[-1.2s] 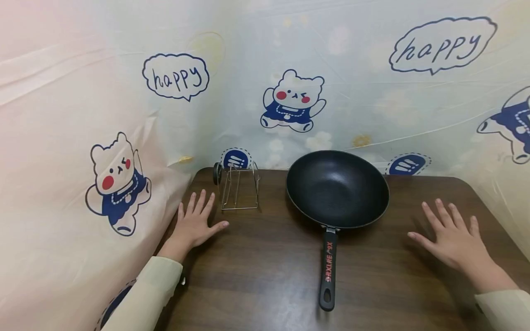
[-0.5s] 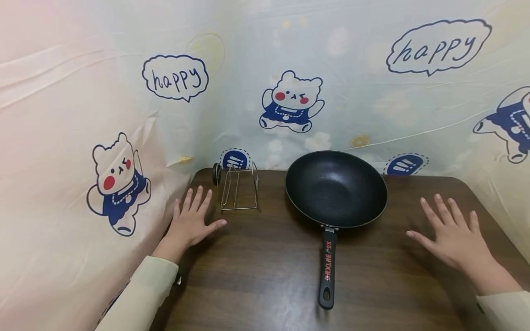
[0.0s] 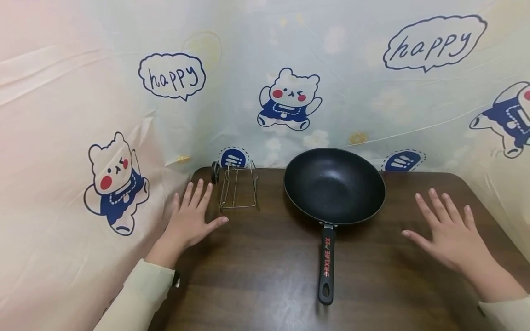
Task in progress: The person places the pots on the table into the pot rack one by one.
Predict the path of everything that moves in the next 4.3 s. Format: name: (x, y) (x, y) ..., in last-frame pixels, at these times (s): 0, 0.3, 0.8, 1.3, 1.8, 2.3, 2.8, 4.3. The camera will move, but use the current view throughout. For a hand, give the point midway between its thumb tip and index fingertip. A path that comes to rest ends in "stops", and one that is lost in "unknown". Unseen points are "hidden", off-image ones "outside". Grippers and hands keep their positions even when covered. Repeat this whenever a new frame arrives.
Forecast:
left hand: (209, 202) (219, 209) (235, 221) (254, 231) (278, 244) (296, 255) (308, 259) (326, 265)
right hand: (405, 214) (402, 220) (393, 221) (374, 221) (356, 224) (343, 225) (328, 224) (313, 227)

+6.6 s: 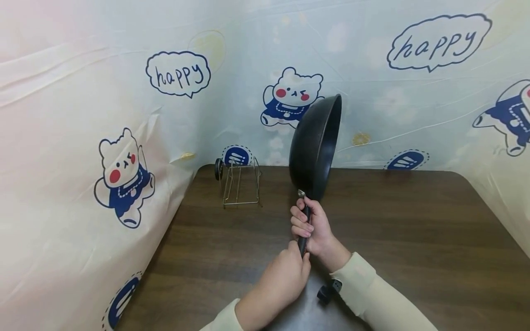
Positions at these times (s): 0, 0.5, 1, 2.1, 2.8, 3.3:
black wok with long handle: (315, 151) (301, 147) (274, 136) (225, 127) (243, 141) (249, 151)
left hand: (296, 258) (285, 255) (267, 248) (239, 246) (249, 251) (252, 253)
right hand: (297, 203) (285, 202) (263, 195) (225, 192) (239, 201) (244, 206)

